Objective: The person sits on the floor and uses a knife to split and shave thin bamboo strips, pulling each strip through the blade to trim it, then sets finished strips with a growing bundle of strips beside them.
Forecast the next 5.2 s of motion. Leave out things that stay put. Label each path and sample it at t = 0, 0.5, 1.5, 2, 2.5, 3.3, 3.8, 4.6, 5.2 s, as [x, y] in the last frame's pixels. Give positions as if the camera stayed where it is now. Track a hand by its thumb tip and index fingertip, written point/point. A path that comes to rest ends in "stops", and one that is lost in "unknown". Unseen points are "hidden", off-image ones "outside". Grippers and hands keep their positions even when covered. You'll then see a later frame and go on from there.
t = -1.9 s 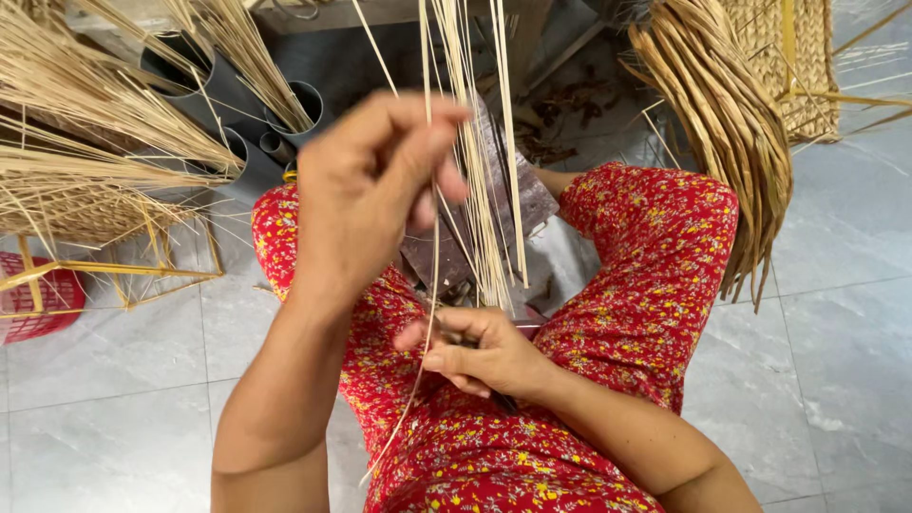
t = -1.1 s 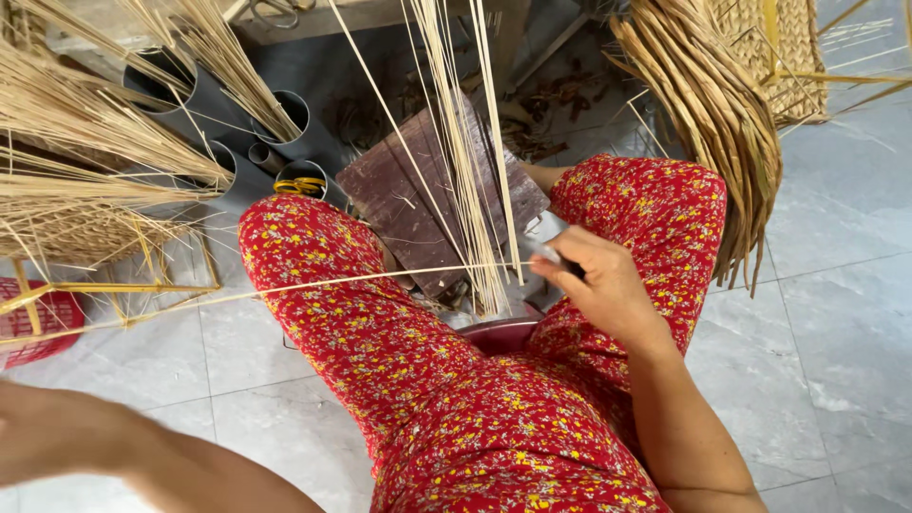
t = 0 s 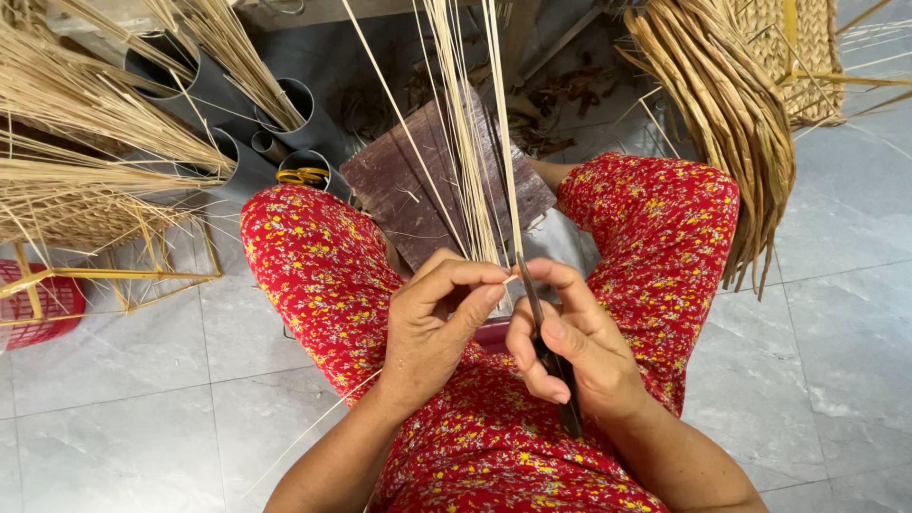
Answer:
black-handled knife: [549, 349] [550, 351] [554, 363] [552, 364] [551, 361] [549, 364] [550, 366] stops
thin bamboo strip: [373, 376] [506, 281] [388, 391] [388, 384] [380, 371] [514, 289] [516, 294] stops
left hand: [495, 290]/[500, 275] [499, 292]/[505, 280] [504, 300]/[501, 283] [502, 298]/[498, 284] [503, 297]/[498, 282] [506, 301]/[499, 292] stops
right hand: [555, 318]/[524, 268] [559, 319]/[529, 271] [564, 327]/[528, 278] [564, 329]/[528, 279] [565, 326]/[529, 277] [562, 331]/[529, 285] [561, 334]/[531, 289] stops

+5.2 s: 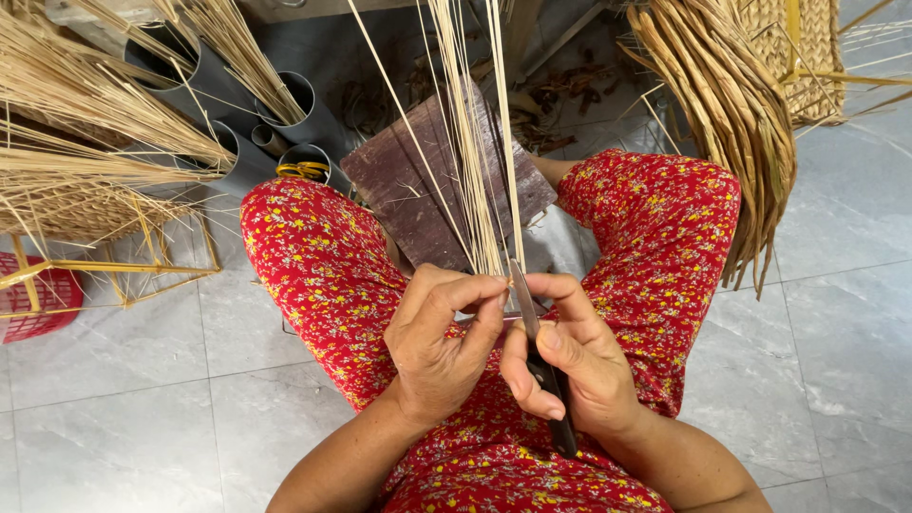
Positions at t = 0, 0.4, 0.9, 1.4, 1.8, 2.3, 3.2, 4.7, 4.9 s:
black-handled knife: [540, 359] [539, 358] [539, 356] [537, 356] [535, 356] [535, 358] [536, 353] [519, 342] [524, 343]
thin bamboo strip: [509, 284] [508, 284] [508, 284] [510, 281] [505, 278] [503, 278] [502, 278] [439, 313] [429, 328]
left hand: [499, 292]/[491, 280] [497, 292]/[490, 283] [500, 293]/[492, 282] [500, 292]/[492, 275] [498, 288]/[491, 278] [497, 289]/[489, 282] [490, 287]/[486, 278] [452, 259]/[439, 231] [493, 251]/[485, 239]
right hand: [554, 327]/[525, 282] [551, 325]/[523, 283] [553, 323]/[521, 279] [552, 324]/[524, 275] [547, 326]/[522, 276] [546, 326]/[518, 278] [538, 315]/[511, 278] [516, 298]/[485, 265] [517, 291]/[491, 262]

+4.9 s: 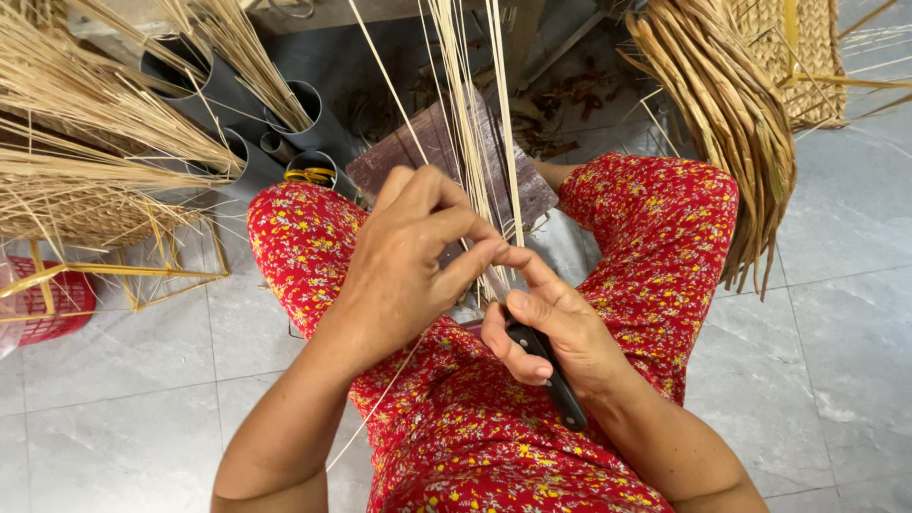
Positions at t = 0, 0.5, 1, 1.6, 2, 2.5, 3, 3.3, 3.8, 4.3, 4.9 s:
black-handled knife: [527, 339] [507, 324] [479, 338] [499, 318] [519, 294] [508, 308] [506, 314] [514, 307] [540, 248] [546, 154] [542, 153]
thin bamboo strip: [435, 325] [468, 245] [461, 231] [480, 203] [505, 180] [490, 136] [481, 137] [457, 60] [459, 112] hidden hidden
wider bamboo strip: [506, 135] [506, 135] [506, 135] [506, 135] [506, 135] [506, 135] [506, 135] [506, 135] [506, 135] outside outside
left hand: [496, 250]/[487, 238] [518, 137]/[508, 102] [524, 126]/[522, 117] [508, 160]/[509, 158] [492, 217]/[489, 217] [494, 160]/[490, 143] [485, 156]/[482, 155] [454, 43]/[454, 54] [474, 117]/[470, 123] [480, 128]/[463, 127] [506, 135]/[500, 140]
right hand: [520, 289]/[495, 261] [484, 283]/[463, 263] [452, 305]/[435, 294] [473, 279]/[453, 264] [497, 256]/[481, 238] [480, 273]/[463, 257] [478, 280]/[463, 268] [492, 273]/[478, 264] [535, 201]/[526, 196] [521, 117]/[525, 116] [519, 111]/[518, 117]

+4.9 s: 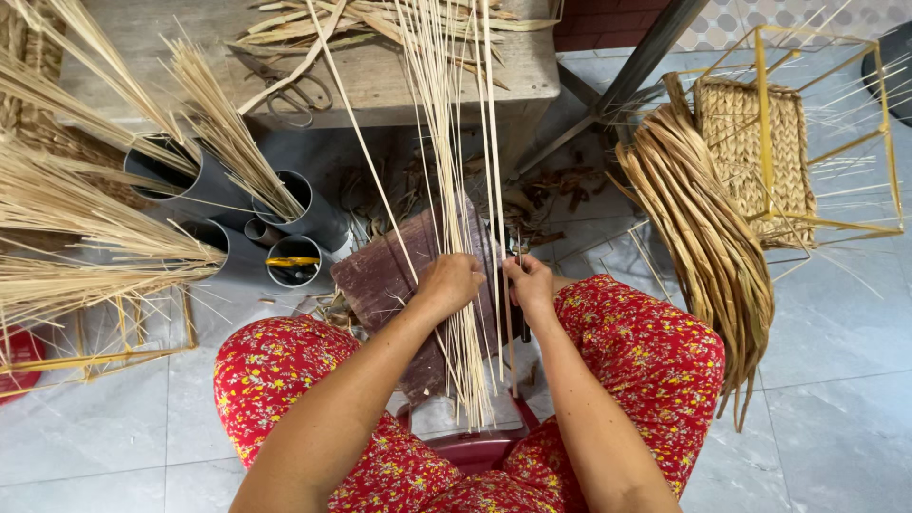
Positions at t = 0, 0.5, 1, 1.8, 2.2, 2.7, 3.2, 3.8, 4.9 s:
black-handled knife: [522, 296] [517, 296] [518, 320] [581, 414] outside outside outside outside outside
wider bamboo strip: [487, 192] [499, 183] [493, 230] hidden hidden hidden hidden hidden hidden
left hand: [486, 278]/[481, 279] [489, 278]/[482, 270] [502, 248]/[499, 253] [322, 376]/[354, 383] outside outside outside outside outside
right hand: [501, 253]/[500, 257] [494, 265]/[507, 266] [496, 282]/[496, 284] [559, 388]/[558, 386] [520, 509]/[515, 494] outside outside outside outside

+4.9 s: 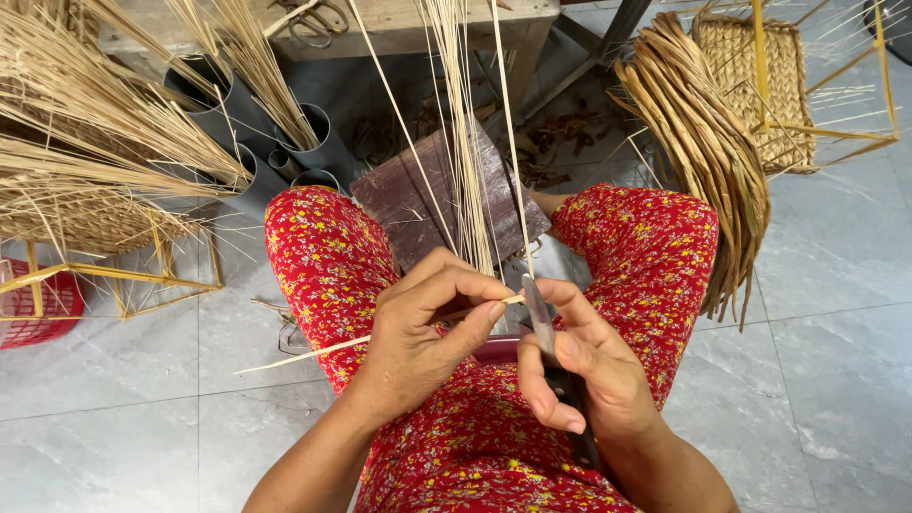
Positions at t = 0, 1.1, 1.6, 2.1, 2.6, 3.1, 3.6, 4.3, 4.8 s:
black-handled knife: [559, 373] [554, 365] [551, 363] [561, 364] [550, 363] [548, 366] [542, 365] [551, 365] [551, 355]
wider bamboo strip: [363, 341] [388, 369] [383, 375] [518, 291] [517, 291] [398, 375] [395, 366] stops
right hand: [570, 332]/[530, 289] [572, 325]/[530, 273] [567, 318]/[532, 272] [580, 320]/[533, 279] [568, 324]/[533, 275] [564, 327]/[532, 281] [556, 331]/[530, 286] [564, 319]/[527, 281] [566, 310]/[531, 280]

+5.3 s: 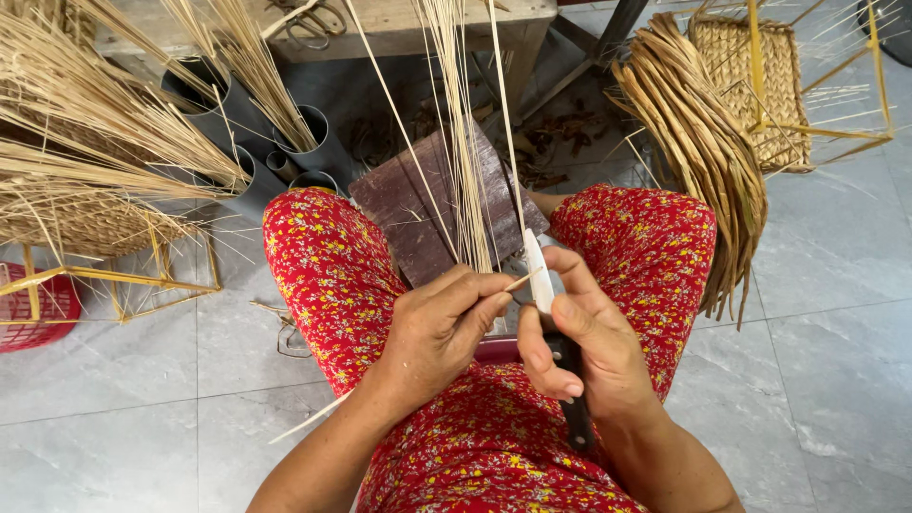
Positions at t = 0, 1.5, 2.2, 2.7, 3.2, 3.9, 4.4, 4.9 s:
black-handled knife: [559, 342] [538, 326] [569, 301] [569, 297] [564, 296] [535, 310] [543, 301] [539, 301]
wider bamboo strip: [413, 352] [509, 269] [561, 239] [605, 211] [635, 185] [656, 164] [637, 155] [622, 154]
left hand: [506, 298]/[510, 279] [500, 289]/[504, 278] [484, 305]/[494, 291] [483, 298]/[489, 288] [481, 303]/[489, 291] [496, 283]/[499, 280] [491, 290]/[492, 292] [492, 287]/[493, 293]
right hand: [567, 296]/[540, 260] [538, 278]/[521, 259] [573, 256]/[552, 236] [575, 252]/[550, 237] [567, 250]/[545, 242] [530, 264]/[517, 268] [537, 261]/[523, 262] [534, 259]/[521, 260]

